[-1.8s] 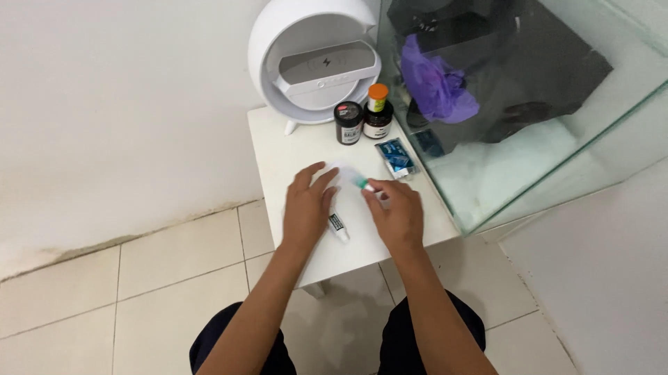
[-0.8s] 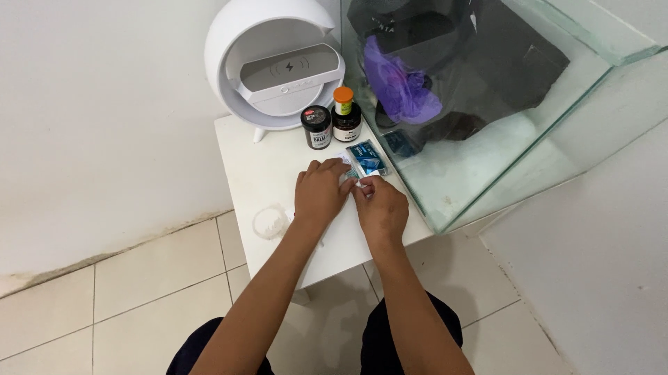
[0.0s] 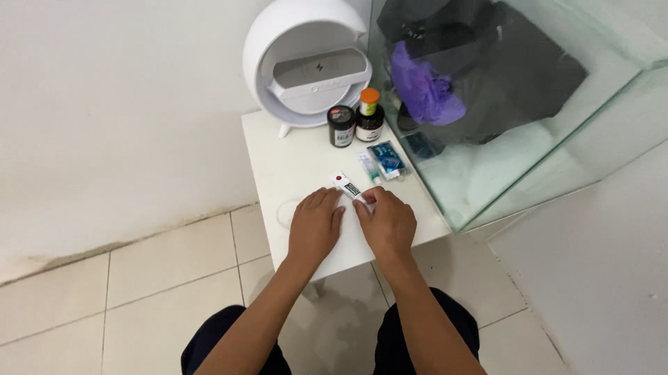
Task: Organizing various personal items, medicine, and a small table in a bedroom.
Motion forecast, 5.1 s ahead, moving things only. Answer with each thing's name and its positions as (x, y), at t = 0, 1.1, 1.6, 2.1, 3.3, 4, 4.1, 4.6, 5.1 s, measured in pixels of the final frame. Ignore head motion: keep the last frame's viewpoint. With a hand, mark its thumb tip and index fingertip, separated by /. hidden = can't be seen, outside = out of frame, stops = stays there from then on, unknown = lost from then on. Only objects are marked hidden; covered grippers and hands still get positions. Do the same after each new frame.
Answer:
white ointment tube with red dot and black label: (351, 189) (358, 174) (358, 174) hidden hidden hidden hidden hidden hidden
left hand: (340, 208)/(341, 193) (343, 186)/(335, 167) (288, 270)/(250, 240) unknown
right hand: (357, 205)/(366, 197) (381, 196)/(386, 202) (379, 201)/(380, 210) (180, 341)/(209, 340) unknown

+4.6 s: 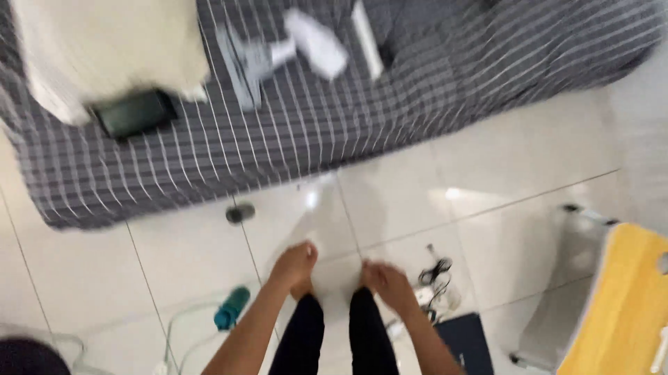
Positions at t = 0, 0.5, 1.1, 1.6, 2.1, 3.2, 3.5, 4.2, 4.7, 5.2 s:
white ointment tube with blue dot: (327, 178) (327, 178) (326, 155) (296, 158) (304, 163) (363, 84) (362, 90) (368, 187) hidden hidden
clear pen: (312, 179) (312, 179) (312, 179) (313, 176) (326, 168) (352, 94) (349, 104) (327, 204) outside outside
small black rounded case: (386, 54) (386, 54) (386, 54) (386, 54) (386, 54) (386, 54) (388, 67) (501, 136) outside outside
left hand: (313, 251)/(313, 257) (305, 194)/(303, 189) (328, 163)/(320, 162) (298, 155)/(307, 154) (310, 162)/(312, 166) (368, 86)/(369, 98) (366, 88)/(368, 101) (382, 179)/(393, 184) unknown
right hand: (370, 273)/(370, 273) (343, 182)/(337, 173) (336, 170)/(333, 160) (314, 179)/(315, 177) (327, 173)/(329, 172) (383, 87)/(387, 45) (379, 79)/(381, 59) (545, 76)/(448, 113) unknown

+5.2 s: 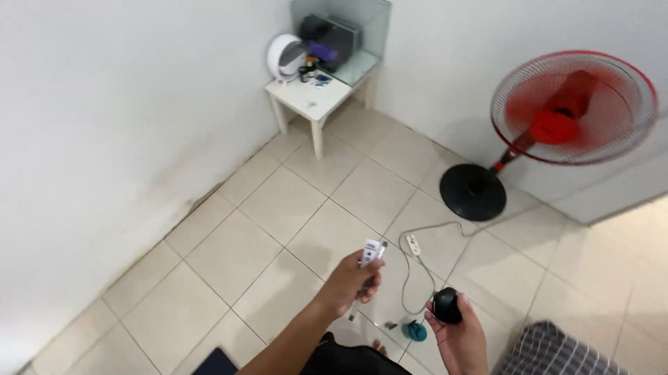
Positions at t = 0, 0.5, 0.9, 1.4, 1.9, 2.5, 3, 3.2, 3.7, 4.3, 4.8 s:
white ointment tube with blue dot: (369, 256) (322, 180) (315, 85) (345, 36) (334, 66) (314, 91) (308, 97) stops
clear pen: (374, 269) (331, 194) (321, 104) (348, 58) (339, 76) (317, 97) (316, 91) (316, 93) (314, 104) stops
small black rounded case: (448, 305) (397, 199) (350, 108) (364, 61) (358, 61) (335, 106) (332, 98) (332, 101) hidden hidden (329, 97)
left hand: (383, 262)/(377, 266) (326, 185)/(333, 182) (315, 85)/(321, 89) (344, 36)/(351, 42) (335, 65)/(336, 68) (314, 91)/(317, 93) (308, 96)/(308, 95) (310, 98)/(310, 99) (312, 92)/(308, 94) (310, 94)/(307, 95) (311, 88)/(305, 89)
right hand: (461, 295)/(447, 296) (396, 180)/(392, 190) (343, 88)/(339, 97) (353, 44)/(347, 48) (347, 48)/(350, 56) (325, 101)/(324, 101) (325, 93)/(325, 95) (325, 93)/(325, 95) (321, 99)/(321, 101) (319, 91)/(319, 91) (322, 83)/(322, 86)

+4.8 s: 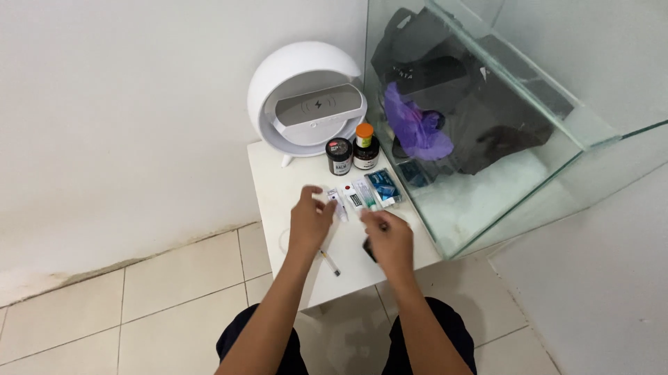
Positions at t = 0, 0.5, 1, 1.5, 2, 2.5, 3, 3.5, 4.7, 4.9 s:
clear pen: (329, 261) (329, 261) (329, 261) (329, 261) (329, 261) (308, 241) (306, 139) (294, 110) (310, 109) (310, 109)
small black rounded case: (373, 247) (369, 269) (373, 248) (405, 222) (405, 219) (400, 222) stops
left hand: (331, 202)/(319, 193) (363, 286)/(357, 251) (385, 271)/(366, 231) (414, 238)/(396, 209) (414, 237)/(395, 204) (290, 252)/(291, 239) (295, 208)/(296, 199) (301, 214)/(304, 207) (310, 219)/(308, 228) (310, 217)/(311, 230)
right hand: (360, 213)/(362, 217) (386, 273)/(380, 241) (389, 252)/(394, 239) (409, 246)/(421, 229) (410, 252)/(422, 227) (328, 263)/(336, 261) (355, 142)/(359, 150) (340, 110)/(328, 104) (361, 247)/(361, 246) (362, 245)/(363, 245)

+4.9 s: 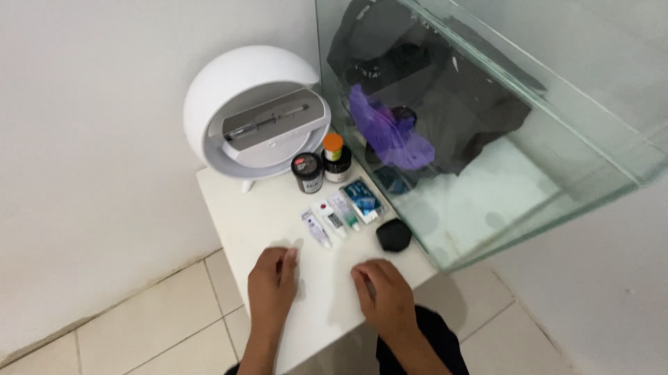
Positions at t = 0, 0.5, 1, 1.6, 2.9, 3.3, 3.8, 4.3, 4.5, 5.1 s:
small black rounded case: (394, 235) (394, 235) (394, 235) (390, 245) (213, 182) (209, 172) (209, 172) hidden hidden hidden
left hand: (290, 251)/(293, 264) (287, 249)/(294, 258) (286, 256)/(294, 259) (296, 259)/(297, 255) (207, 185)/(198, 178) (194, 185)/(187, 180) unknown
right hand: (355, 273)/(355, 271) (357, 271)/(357, 267) (356, 279)/(356, 268) (407, 260)/(384, 231) (246, 233)/(247, 213) (244, 235)/(249, 215) (253, 209)/(254, 194) unknown

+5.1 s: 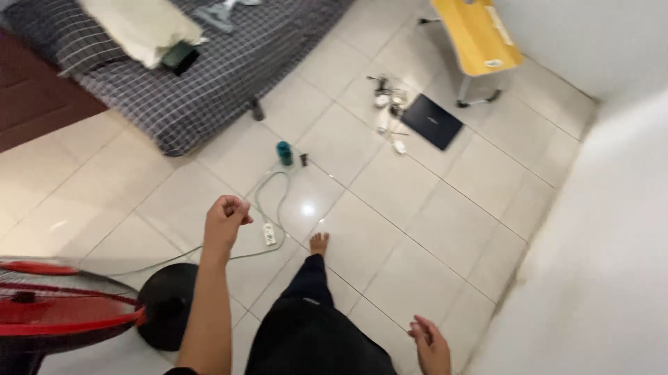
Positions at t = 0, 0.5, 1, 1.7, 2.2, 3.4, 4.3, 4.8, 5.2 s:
dark brown cosmetic tube: (304, 159) (304, 159) (304, 159) (304, 159) (304, 159) (301, 122) (280, 165) (290, 146) (323, 93)
teal water bottle: (285, 153) (285, 153) (285, 153) (285, 153) (285, 153) (285, 153) (282, 153) (292, 132) (321, 43)
left hand: (247, 203)/(243, 206) (218, 106)/(232, 119) (264, 64)/(263, 75) (263, 60)/(261, 70) (301, 98)/(300, 98) (299, 130)/(298, 131) (281, 159)/(280, 161) (292, 138)/(290, 141) (318, 85)/(318, 91)
right hand: (415, 325)/(415, 316) (380, 155)/(379, 154) (410, 87)/(405, 90) (377, 30)/(373, 38) (347, 64)/(357, 70) (305, 128)/(299, 127) (291, 160)/(277, 147) (297, 141)/(287, 131) (330, 29)/(307, 44)

